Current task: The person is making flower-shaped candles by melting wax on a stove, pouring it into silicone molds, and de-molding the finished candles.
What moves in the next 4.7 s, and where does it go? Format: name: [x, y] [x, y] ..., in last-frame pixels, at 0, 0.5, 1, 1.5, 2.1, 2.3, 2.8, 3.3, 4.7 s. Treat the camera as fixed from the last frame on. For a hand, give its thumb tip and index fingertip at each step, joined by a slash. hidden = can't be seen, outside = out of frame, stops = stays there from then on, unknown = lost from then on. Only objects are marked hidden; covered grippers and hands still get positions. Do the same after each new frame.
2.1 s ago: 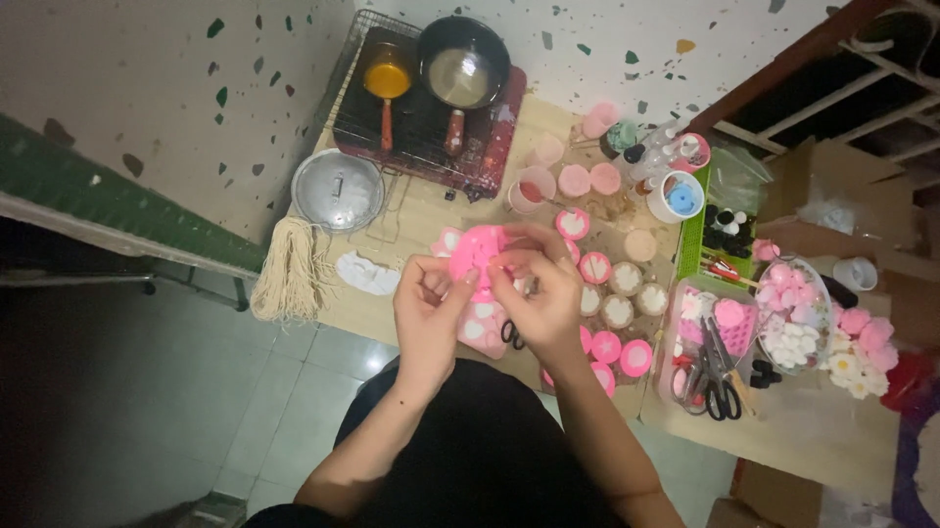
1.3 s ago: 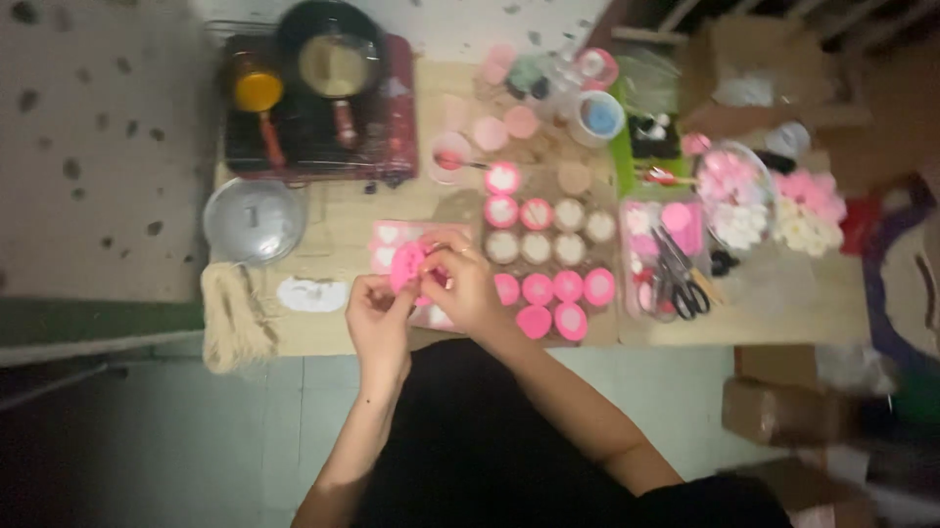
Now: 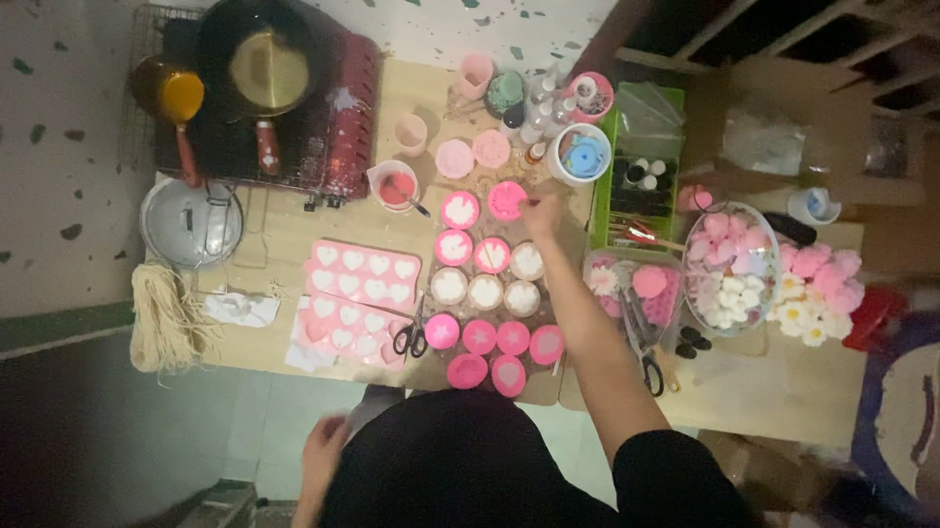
round pink silicone mold: [460, 210] [460, 210] [453, 211] [423, 320] [403, 330] [414, 304] [379, 307] [332, 364] [342, 382]
white daisy candle: [460, 210] [460, 210] [453, 211] [424, 318] [403, 330] [414, 304] [383, 304] [332, 364] [344, 388]
right hand: [519, 202]/[524, 196] [522, 209]/[526, 202] [452, 212]/[476, 180] [437, 293]/[432, 282] [503, 226]/[506, 189] [515, 210]/[511, 187] [396, 308]/[417, 305] [367, 360]/[381, 368] [362, 361]/[367, 349]

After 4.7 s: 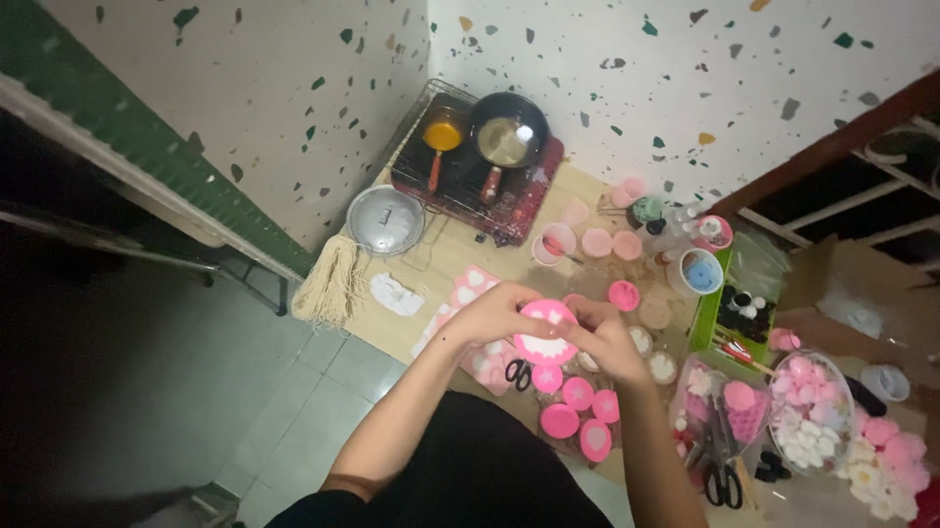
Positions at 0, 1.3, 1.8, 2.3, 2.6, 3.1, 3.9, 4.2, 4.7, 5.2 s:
round pink silicone mold: [546, 331] [541, 296] [556, 315] [603, 352] [646, 360] [657, 365] [649, 346] [648, 346] [633, 344] [659, 339]
white daisy candle: [546, 336] [541, 296] [556, 315] [605, 352] [647, 361] [660, 365] [652, 348] [649, 347] [634, 346] [655, 344]
left hand: [551, 330]/[556, 320] [548, 296]/[544, 282] [557, 317]/[570, 306] [600, 352]/[616, 350] [656, 369]/[673, 355] [660, 361]/[677, 348] [657, 339]/[662, 339] [652, 332]/[646, 337] [639, 325]/[637, 330] [648, 319]/[657, 323]
right hand: [557, 326]/[555, 325] [553, 311]/[550, 307] [587, 323]/[582, 310] [629, 370]/[621, 376] [655, 386]/[655, 380] [670, 389]/[663, 381] [635, 375]/[633, 367] [641, 380]/[635, 373] [632, 375]/[630, 363] [625, 356]/[693, 328]

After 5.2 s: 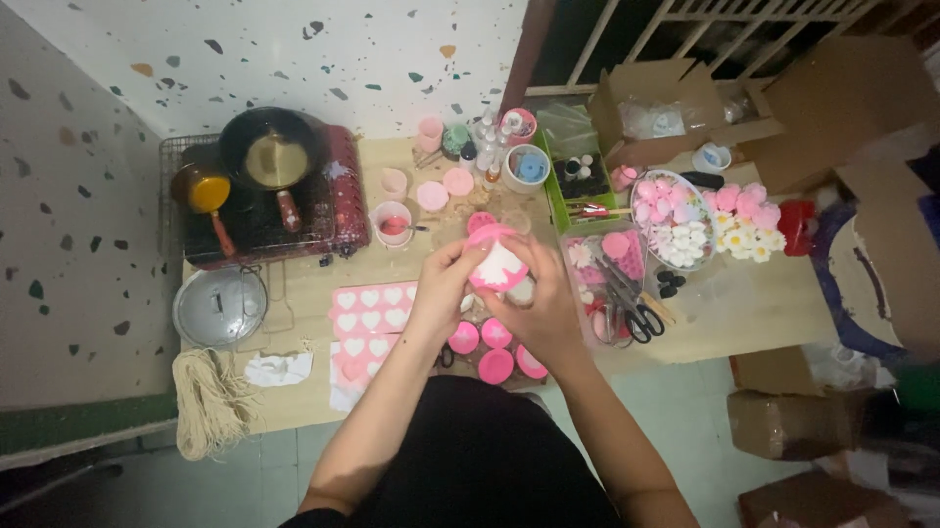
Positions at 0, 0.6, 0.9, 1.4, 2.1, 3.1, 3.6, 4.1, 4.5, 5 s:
round pink silicone mold: [498, 260] [494, 267] [488, 269] [478, 277] [472, 284] [260, 378] [286, 413] [313, 448] [335, 476] [257, 428]
white daisy candle: [498, 265] [495, 268] [488, 269] [478, 279] [474, 284] [576, 269] [792, 297] [703, 241] hidden hidden
left hand: [481, 247]/[493, 244] [466, 247]/[484, 251] [462, 249]/[479, 249] [452, 256]/[470, 252] [448, 259]/[462, 264] [262, 379]/[259, 394] unknown
right hand: [482, 292]/[510, 237] [469, 297]/[525, 232] [469, 300]/[520, 234] [458, 304]/[504, 244] [456, 309]/[471, 254] [599, 274]/[585, 262] [797, 290]/[801, 296] [695, 231]/[700, 237] [649, 218]/[651, 215] [532, 238]/[527, 229]

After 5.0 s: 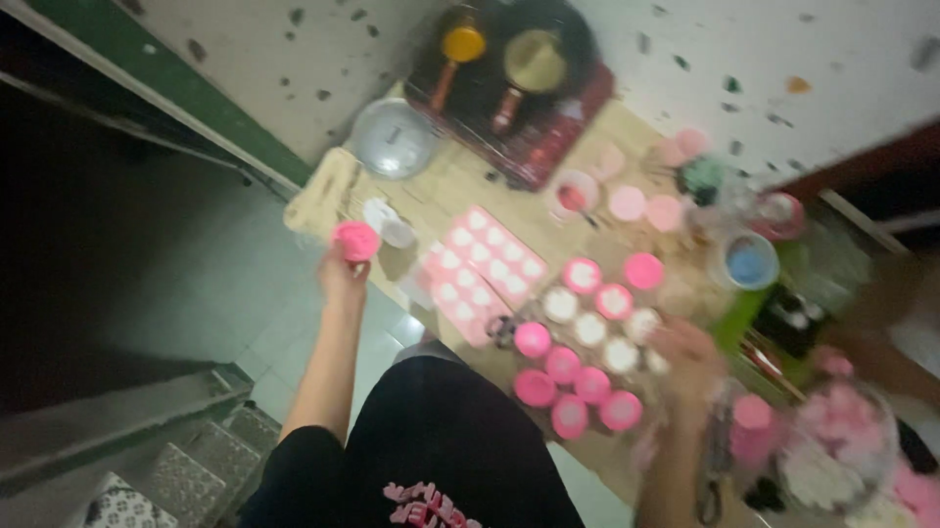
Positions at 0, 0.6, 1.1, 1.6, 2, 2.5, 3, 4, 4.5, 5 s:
round pink silicone mold: [355, 242] [333, 265] [324, 257] [320, 238] [340, 187] [395, 162] [490, 219] [507, 234] [531, 263] [502, 250]
short piece of wick string: hidden [405, 204] [408, 199] [412, 202] [413, 208] [439, 200] [493, 240] [507, 244] hidden hidden
left hand: [338, 245]/[343, 243] [313, 263]/[319, 266] [306, 256]/[313, 259] [302, 237]/[309, 237] [317, 184]/[331, 181] [376, 162]/[387, 151] [476, 211]/[500, 196] [495, 229]/[513, 214] [522, 270]/[532, 247] [497, 250]/[498, 236]
right hand: [683, 349]/[688, 338] [423, 212]/[427, 207] [425, 208]/[422, 203] [421, 206]/[421, 203] [415, 208]/[418, 204] [452, 200]/[456, 191] [499, 247]/[545, 242] [520, 266]/[545, 252] [532, 287]/[558, 279] [577, 417]/[578, 422]

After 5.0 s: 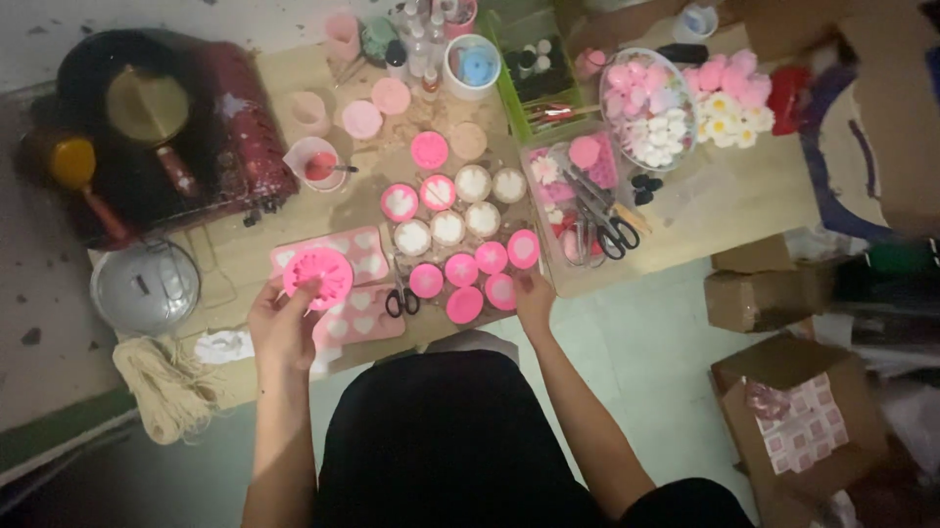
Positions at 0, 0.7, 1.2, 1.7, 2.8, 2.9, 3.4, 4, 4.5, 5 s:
round pink silicone mold: [317, 277] [360, 262] [386, 252] [394, 262] [391, 268] [392, 268] [390, 266] [385, 269] [406, 247] [413, 252]
long wooden skewer: hidden hidden [546, 294] [539, 323] [536, 342] [535, 343] [527, 358] [503, 315] [478, 264] [383, 209]
left hand: [313, 283]/[301, 273] [353, 270]/[339, 249] [378, 268]/[362, 236] [385, 276]/[374, 243] [380, 278]/[368, 247] [380, 279]/[368, 246] [378, 276]/[366, 246] [383, 265]/[375, 247] [384, 247]/[383, 233] [407, 247]/[403, 236]
right hand: [516, 275]/[520, 276] [483, 227]/[484, 226] [426, 274]/[443, 269] [431, 284]/[452, 285] [426, 294]/[442, 297] [424, 295]/[440, 298] [413, 299]/[421, 304] [396, 282]/[402, 284] [442, 254]/[434, 252] [417, 256]/[423, 247]

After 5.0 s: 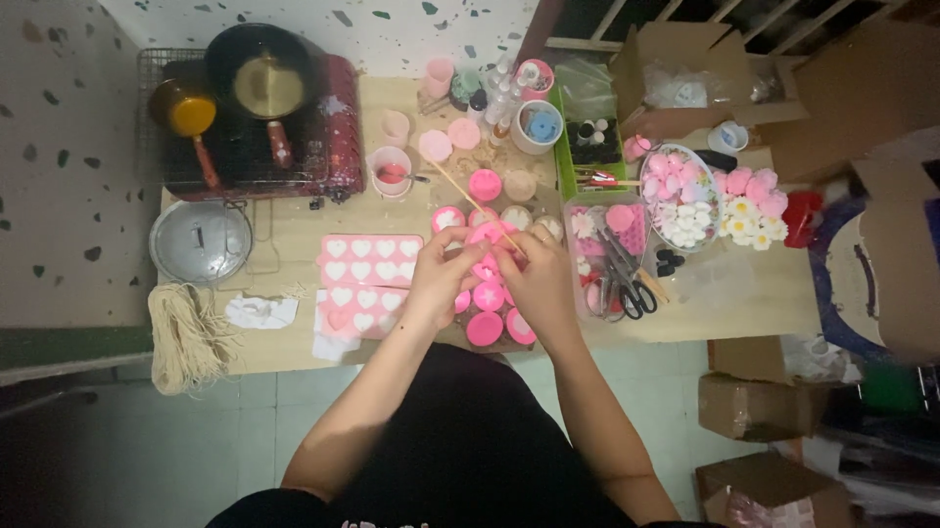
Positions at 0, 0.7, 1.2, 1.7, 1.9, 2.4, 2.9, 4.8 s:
round pink silicone mold: [489, 249] [495, 234] [494, 235] [494, 238] [493, 239] [493, 238] [493, 237] [458, 200]
long wooden skewer: [477, 205] [561, 207] [521, 211] [467, 214] [470, 214] [467, 208] [508, 216] [443, 179]
left hand: [483, 245]/[479, 237] [469, 222]/[480, 222] [475, 226]/[482, 222] [482, 231]/[483, 225] stops
right hand: [495, 250]/[502, 245] [540, 220]/[530, 228] [513, 234]/[516, 226] [503, 240]/[509, 235] [503, 240]/[508, 234] [504, 240]/[509, 235] [512, 233]/[515, 230] [462, 188]/[461, 183]

